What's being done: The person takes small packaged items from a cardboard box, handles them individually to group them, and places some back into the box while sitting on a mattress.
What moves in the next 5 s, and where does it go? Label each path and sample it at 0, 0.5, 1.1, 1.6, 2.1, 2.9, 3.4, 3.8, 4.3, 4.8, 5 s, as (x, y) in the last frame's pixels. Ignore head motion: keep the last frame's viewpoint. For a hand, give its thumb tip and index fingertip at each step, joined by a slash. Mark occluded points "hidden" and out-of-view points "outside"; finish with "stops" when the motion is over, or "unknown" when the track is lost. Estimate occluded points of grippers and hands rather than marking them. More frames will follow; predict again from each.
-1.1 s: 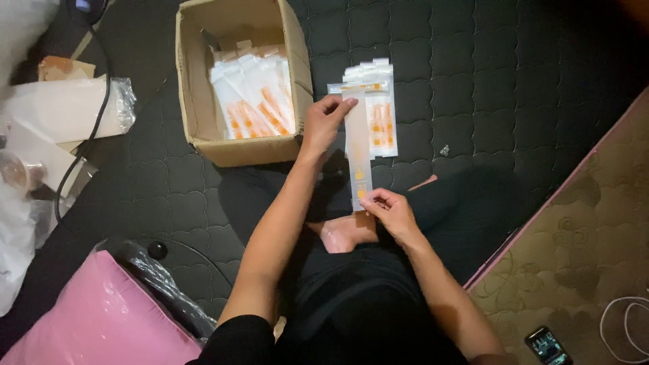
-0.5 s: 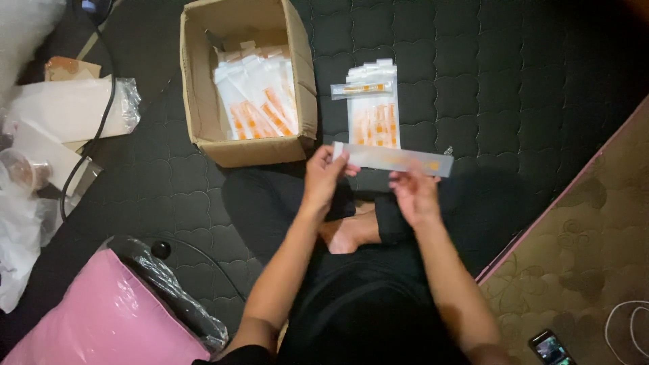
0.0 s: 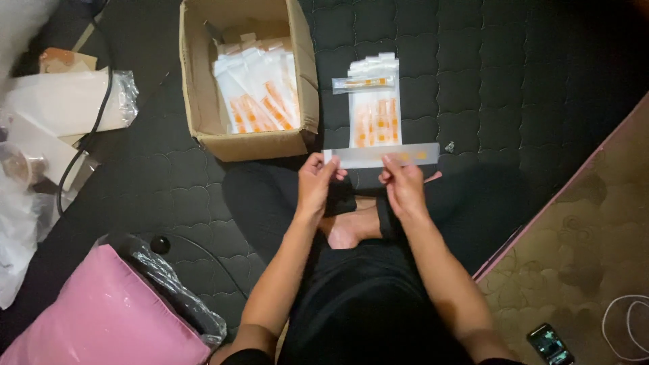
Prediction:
long translucent plastic sleeve with orange print: (381, 156) (365, 152) (365, 151) (389, 165) (376, 176) (368, 159) (370, 157) (370, 157) (367, 163) (382, 184) (383, 173)
left hand: (335, 160)/(334, 162) (319, 156)/(316, 159) (318, 156)/(316, 159) (340, 179)/(333, 163) (382, 141)/(381, 142) (363, 102)/(359, 108) (371, 97)/(367, 102) (368, 98)/(365, 103) (364, 114)/(361, 118) (371, 195)/(375, 196) (356, 162)/(371, 144)
right hand: (384, 157)/(388, 159) (420, 150)/(423, 150) (421, 148)/(423, 148) (420, 139)/(424, 137) (383, 145)/(391, 134) (371, 207)/(371, 201) (371, 203)/(370, 198) (370, 203)/(370, 198) (370, 209)/(373, 203) (383, 170)/(383, 167) (410, 154)/(381, 155)

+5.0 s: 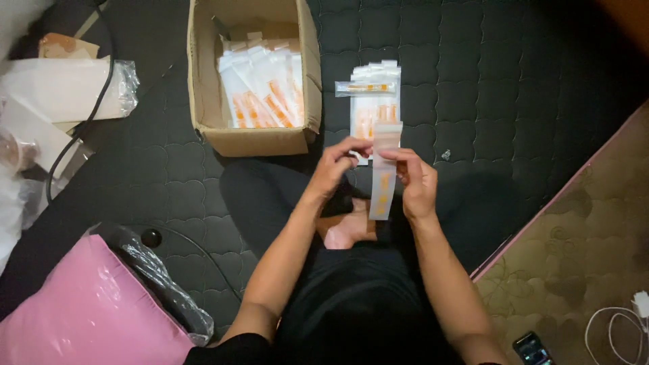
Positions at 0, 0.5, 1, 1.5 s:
long translucent plastic sleeve with orange print: (384, 171) (377, 157) (366, 148) (366, 147)
left hand: (357, 161)/(373, 144) (382, 116)/(379, 119) (368, 105)/(364, 113) (366, 106)/(363, 113)
right hand: (411, 155)/(383, 154) (388, 164)/(375, 162) (375, 201)/(362, 203) (374, 201)/(363, 204)

